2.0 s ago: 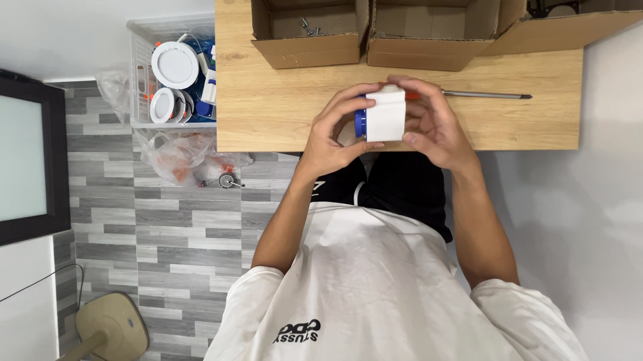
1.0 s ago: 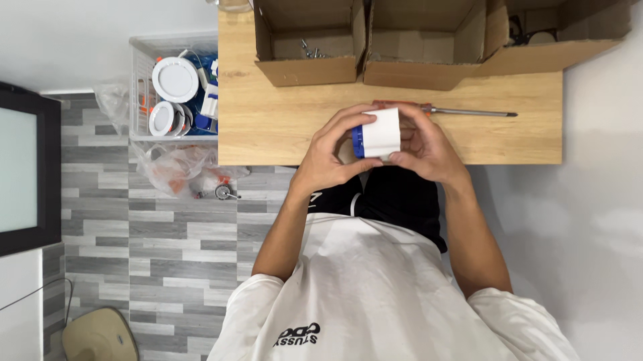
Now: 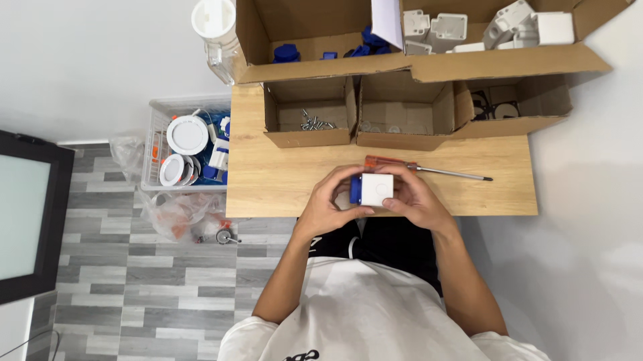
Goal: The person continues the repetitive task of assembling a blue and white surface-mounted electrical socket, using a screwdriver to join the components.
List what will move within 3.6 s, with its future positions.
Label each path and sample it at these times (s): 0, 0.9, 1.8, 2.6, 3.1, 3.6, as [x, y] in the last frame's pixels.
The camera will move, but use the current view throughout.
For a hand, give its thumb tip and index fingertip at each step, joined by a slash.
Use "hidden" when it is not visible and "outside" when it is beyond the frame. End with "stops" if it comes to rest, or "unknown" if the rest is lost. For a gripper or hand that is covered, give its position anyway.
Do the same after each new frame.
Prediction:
assembled blue and white socket: [372, 190] [370, 199] [199, 178] hidden hidden hidden
left hand: [374, 218]/[366, 173] [379, 223]/[368, 183] [182, 173]/[188, 172] unknown
right hand: [386, 207]/[380, 174] [378, 224]/[377, 195] [381, 223]/[370, 204] [375, 223]/[366, 208] [372, 226]/[363, 212] [369, 223]/[360, 207]

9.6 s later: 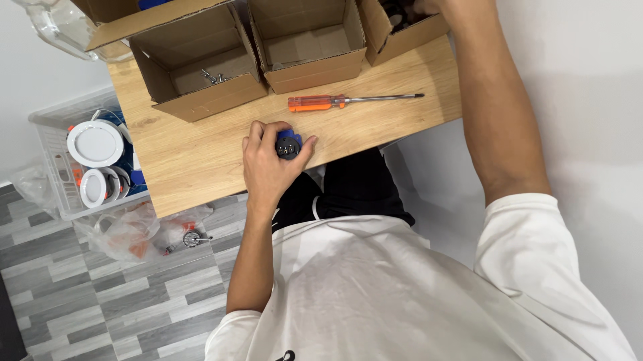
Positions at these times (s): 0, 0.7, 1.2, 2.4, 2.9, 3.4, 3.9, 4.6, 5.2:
blue socket cover with black terminal core: [288, 145] [286, 147] [290, 148] [308, 145] stops
black rubber gasket: hidden hidden hidden [317, 169] [308, 159] [309, 139] [303, 132] stops
left hand: [316, 147]/[291, 136] [315, 149]/[288, 137] [315, 154]/[290, 134] [316, 182]/[310, 169] [303, 171]/[296, 156] [304, 153]/[300, 147] [290, 137]/[296, 141] [288, 138]/[296, 140] [293, 141]/[296, 138]

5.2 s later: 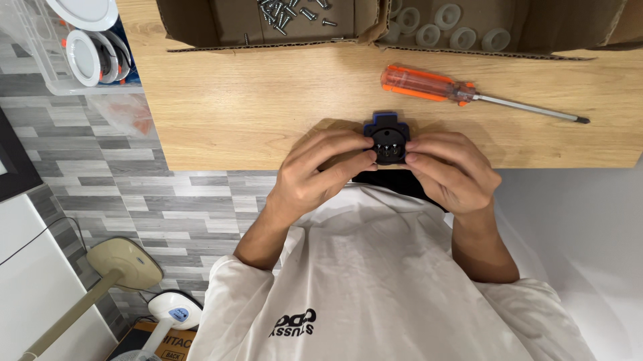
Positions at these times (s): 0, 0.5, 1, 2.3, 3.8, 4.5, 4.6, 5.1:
black rubber gasket: [389, 142] [386, 141] [385, 140] [386, 141] [388, 145] [389, 153] [390, 153] [389, 162]
left hand: [376, 163]/[383, 160] [377, 161]/[381, 159] [375, 164]/[378, 163] [373, 168]/[372, 171] [387, 165]/[371, 133] [385, 173]/[370, 137] [385, 175]/[370, 140] [386, 196]/[380, 155]
right hand: [407, 156]/[407, 160] [408, 153]/[406, 156] [402, 153]/[401, 153] [410, 155]/[400, 163] [416, 159]/[409, 164] [408, 140]/[408, 139] [410, 140]/[409, 140] [414, 146]/[426, 141]

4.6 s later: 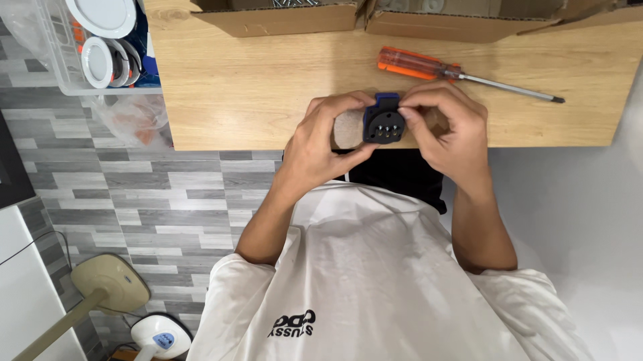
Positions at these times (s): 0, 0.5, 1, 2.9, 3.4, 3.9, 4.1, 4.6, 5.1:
blue socket cover with black terminal core: [384, 120] [384, 125] [389, 125] [360, 116] [353, 111] [330, 99] [313, 77] [319, 109] [401, 125]
black rubber gasket: [384, 121] [384, 127] [389, 128] [362, 115] [356, 112] [333, 99] [316, 77] [322, 109] [401, 130]
white socket housing: hidden hidden hidden hidden hidden outside [462, 86] [387, 113] [364, 93]
left hand: [380, 146]/[366, 105] [381, 158]/[375, 115] [377, 129]/[379, 123] [367, 132]/[382, 90] [360, 131]/[367, 83] [350, 128]/[336, 71] [311, 105]/[310, 43] [322, 140]/[307, 95] [375, 142]/[370, 138]
right hand: [402, 109]/[402, 109] [406, 116]/[417, 109] [408, 117]/[419, 111] unknown

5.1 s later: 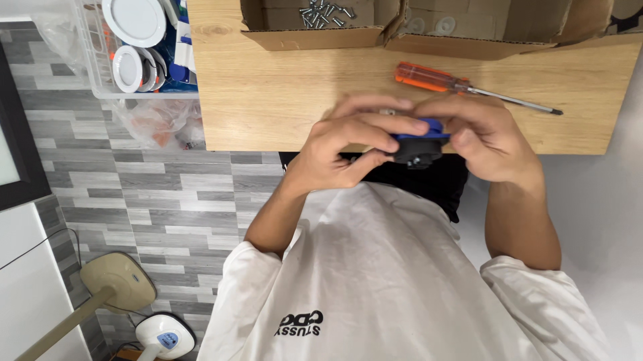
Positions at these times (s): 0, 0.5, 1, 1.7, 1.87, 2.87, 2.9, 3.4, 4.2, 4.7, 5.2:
blue socket cover with black terminal core: [418, 141] [436, 132] [406, 133] [404, 132] [404, 131] [405, 130] [405, 131] [347, 97] [351, 102] [367, 110] [370, 111]
white socket housing: [390, 115] [398, 129] [395, 131] [400, 131] [401, 131] [404, 130] [403, 131] [347, 101] [350, 104] [365, 112] [368, 113]
orange-handled screwdriver: [473, 90] [473, 90] [473, 90] [473, 90] [473, 90] [473, 90] [473, 90] [481, 89] [534, 131] [454, 2] outside
left hand: [397, 155]/[393, 152] [408, 170]/[399, 103] [404, 158]/[394, 101] [405, 159]/[395, 104] [403, 155]/[395, 107] [407, 155]/[401, 105] [407, 155]/[402, 105] [362, 122]/[349, 87] [371, 139]/[360, 93] [371, 140]/[361, 103] [371, 137]/[360, 104]
right hand: [461, 139]/[419, 117] [431, 161]/[446, 122] [405, 152]/[414, 132] [406, 160]/[410, 134] [401, 155]/[405, 132] [404, 162]/[414, 121] [406, 164]/[418, 117] [440, 107]/[453, 86] [516, 148]/[528, 138] [499, 24]/outside outside

